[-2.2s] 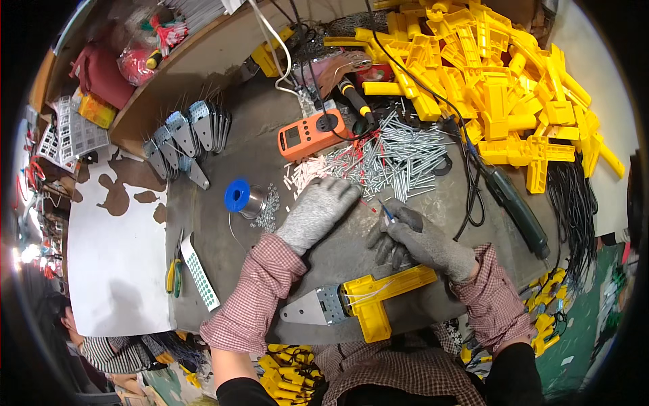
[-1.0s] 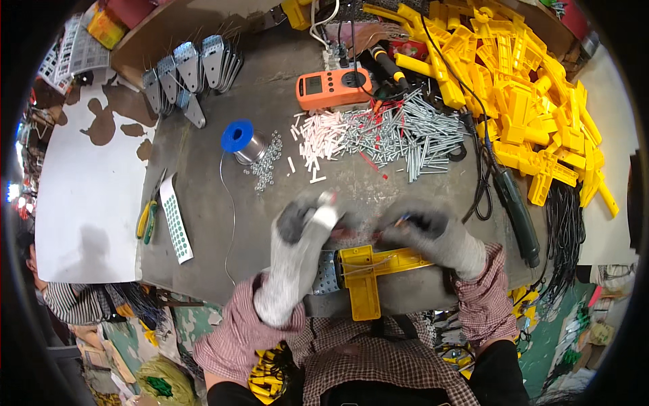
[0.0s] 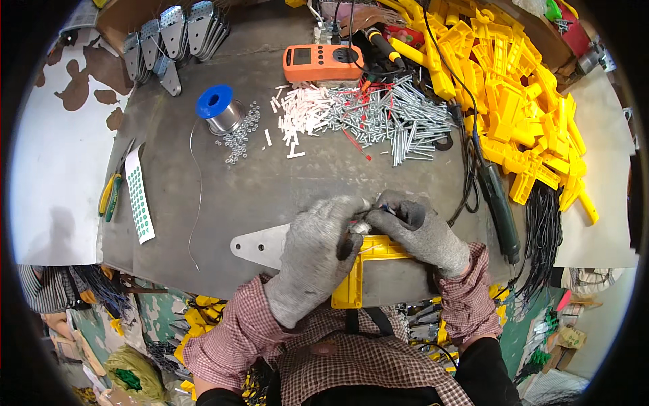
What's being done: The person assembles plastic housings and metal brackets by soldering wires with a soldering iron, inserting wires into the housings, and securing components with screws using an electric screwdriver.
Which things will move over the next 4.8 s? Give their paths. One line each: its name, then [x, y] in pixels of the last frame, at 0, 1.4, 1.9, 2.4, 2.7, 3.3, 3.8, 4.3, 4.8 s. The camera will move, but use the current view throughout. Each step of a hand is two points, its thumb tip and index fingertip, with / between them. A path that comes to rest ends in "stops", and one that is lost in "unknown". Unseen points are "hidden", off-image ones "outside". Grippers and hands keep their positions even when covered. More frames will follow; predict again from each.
yellow housing with metal heating plate: [356, 258] [356, 258] [356, 258] [356, 258] [356, 258] [356, 258] [356, 258] [356, 258] [335, 249]
black power cord: [462, 205] [463, 202] [457, 205] [454, 212] [455, 217] [461, 210] [463, 218] [460, 212] [459, 214]
left hand: [360, 232]/[361, 207] [364, 225]/[363, 208] [359, 235]/[359, 210] [356, 244]/[374, 222] [349, 239]/[380, 224] [350, 236]/[370, 218] [350, 230]/[362, 201] [303, 234]/[320, 210] [329, 279]/[345, 261]
right hand: [374, 212]/[375, 223] [375, 219]/[373, 212] [371, 227]/[372, 220] [372, 233]/[370, 222] [369, 230]/[372, 216] [363, 226]/[365, 223] [367, 234]/[363, 214] [358, 216]/[358, 212] [355, 225]/[347, 217]

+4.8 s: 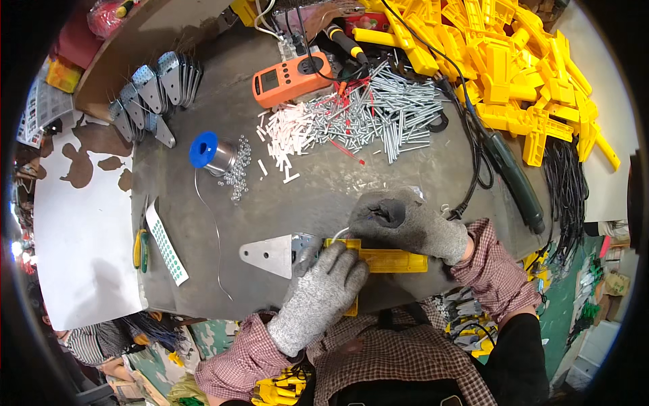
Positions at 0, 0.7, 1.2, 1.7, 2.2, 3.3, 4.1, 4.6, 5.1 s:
black and yellow soldering iron: [347, 45] [347, 45] [347, 45] [347, 45] [347, 45] [347, 45] [347, 45] [421, 32] [391, 106]
strand of solder wire: [217, 229] [217, 229] [217, 229] [217, 229] [217, 229] [217, 229] [217, 229] [220, 217] [222, 203]
black power cord: [464, 201] [457, 190] [447, 200] [451, 201] [445, 199] [449, 205] [435, 219] stops
left hand: [348, 286]/[360, 267] [351, 265]/[350, 252] [348, 255]/[340, 230] [356, 257]/[349, 235] [358, 262]/[349, 230] [348, 246]/[346, 221] [219, 300]/[223, 285] [228, 297]/[232, 284] [299, 207]/[308, 189]
right hand: [360, 232]/[353, 225] [387, 215]/[378, 206] [365, 241]/[361, 235] [367, 244]/[366, 235] [372, 251]/[364, 238] [363, 250]/[360, 231] [377, 140]/[376, 119] [433, 27]/[423, 18] [396, 71]/[385, 86]

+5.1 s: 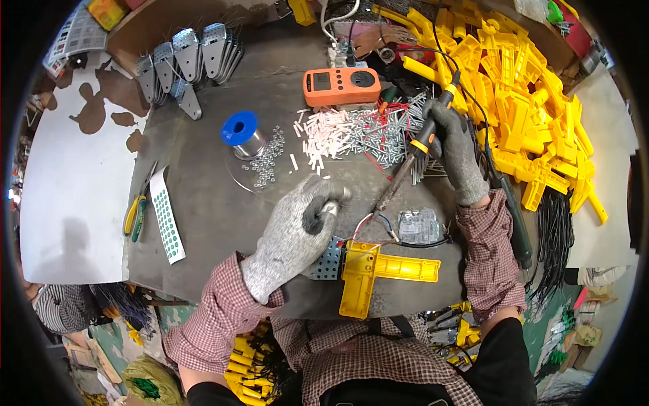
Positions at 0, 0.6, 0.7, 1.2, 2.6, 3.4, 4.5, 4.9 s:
black and yellow soldering iron: [426, 134] [418, 134] [417, 136] [414, 136] [418, 141] [473, 104] [394, 75] [394, 75]
strand of solder wire: [246, 189] [258, 181] [259, 181] [258, 180] [265, 192] [231, 208] stops
black power cord: [444, 241] [444, 241] [444, 241] [444, 241] [444, 241] [444, 241] [482, 219] [478, 220]
left hand: [329, 208]/[342, 192] [350, 202]/[360, 178] [351, 202]/[361, 178] [351, 202]/[362, 178] [359, 231]/[371, 194] [366, 257]/[373, 241] [376, 263]/[381, 246] [360, 266]/[366, 249]
right hand: [436, 105]/[422, 115] [414, 144]/[416, 109] [413, 146]/[413, 113] [410, 144]/[411, 111] [423, 112]/[410, 120] [471, 103]/[464, 99] [409, 256]/[404, 239] [403, 246]/[395, 247]

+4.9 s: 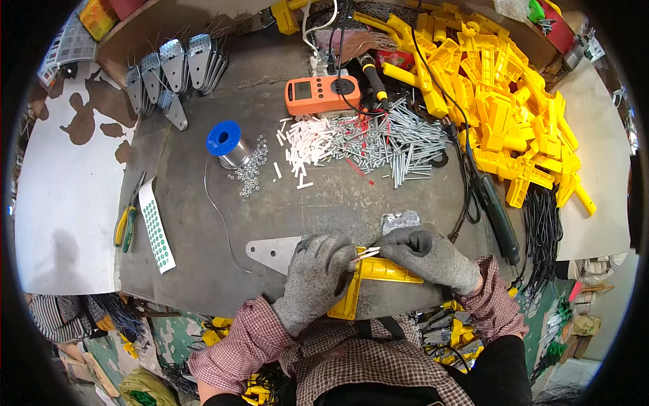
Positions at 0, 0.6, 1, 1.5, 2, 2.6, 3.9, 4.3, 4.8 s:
yellow housing with metal heating plate: [355, 269] [351, 269] [355, 270] [342, 267] [326, 250] [336, 250] [327, 256] [335, 260] [330, 251]
green screwdriver with orange cap: hidden hidden hidden hidden hidden [393, 237] [430, 131] stops
black power cord: [460, 220] [464, 218] [469, 221] [447, 235] [447, 235] [447, 235] [447, 235] [454, 219] [449, 205]
left hand: [346, 270]/[350, 253] [333, 290]/[351, 273] [342, 276]/[353, 255] [339, 292]/[354, 266] [334, 282]/[335, 262] [343, 291]/[345, 267] [341, 282]/[342, 244] [360, 243]/[348, 219] [331, 278]/[345, 255]
right hand: [387, 249]/[380, 251] [377, 223]/[378, 214] [375, 222]/[376, 214] [383, 167]/[380, 164] [407, 113]/[395, 101] [358, 251]/[369, 243] [410, 216]/[412, 187] [423, 244]/[415, 223] [411, 251]/[404, 237]

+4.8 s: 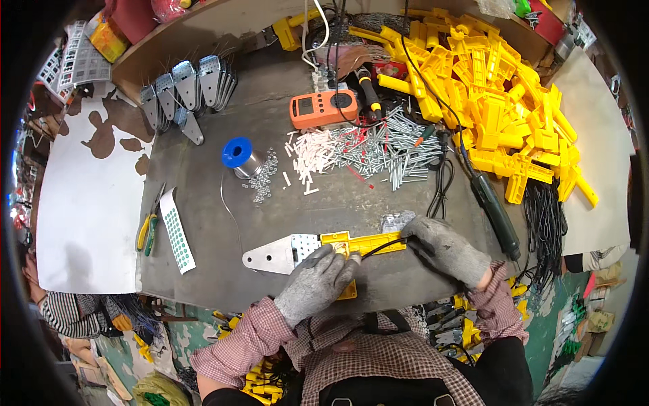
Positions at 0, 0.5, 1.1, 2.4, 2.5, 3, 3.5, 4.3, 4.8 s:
yellow housing with metal heating plate: [336, 250] [336, 251] [332, 249] [338, 247] [341, 246] [337, 248] [325, 250] stops
yellow plastic housing cover: [520, 171] [520, 171] [520, 171] [491, 136] [518, 134] [433, 249] [339, 249] stops
black power cord: [437, 203] [429, 204] [452, 196] [424, 209] stops
left hand: [337, 275]/[349, 253] [347, 296]/[346, 268] [358, 300]/[346, 274] [357, 296]/[349, 272] [358, 298]/[351, 272] [358, 298]/[349, 271] [346, 298]/[342, 254] [323, 178]/[319, 167] [325, 292]/[327, 280]
right hand: [409, 248]/[402, 235] [364, 259]/[347, 246] [380, 248]/[359, 234] [500, 144]/[511, 127] [512, 141]/[521, 128] [393, 234]/[394, 220] [363, 228]/[368, 223] [369, 167]/[365, 160] [375, 182]/[370, 169]

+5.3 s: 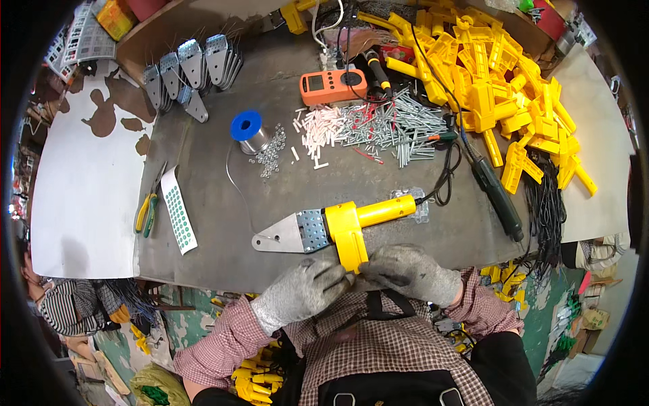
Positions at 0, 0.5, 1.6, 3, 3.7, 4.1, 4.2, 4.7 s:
yellow housing with metal heating plate: [333, 225] [333, 225] [345, 239] [326, 231] [329, 229] stops
yellow plastic housing cover: [348, 225] [348, 225] [351, 252] [338, 230] [342, 230] [346, 227] stops
left hand: [331, 294]/[347, 278] [324, 143]/[319, 136] [395, 211]/[410, 193] [367, 151]/[369, 142] [331, 204]/[335, 198] [339, 216]/[341, 199] [354, 179]/[355, 165] [372, 146]/[375, 138]
right hand: [376, 281]/[365, 268] [389, 148]/[390, 145] [400, 227]/[398, 217] [390, 225]/[387, 200] [393, 226]/[390, 201] [416, 202]/[415, 180] [428, 171]/[426, 160] [428, 158]/[425, 152]

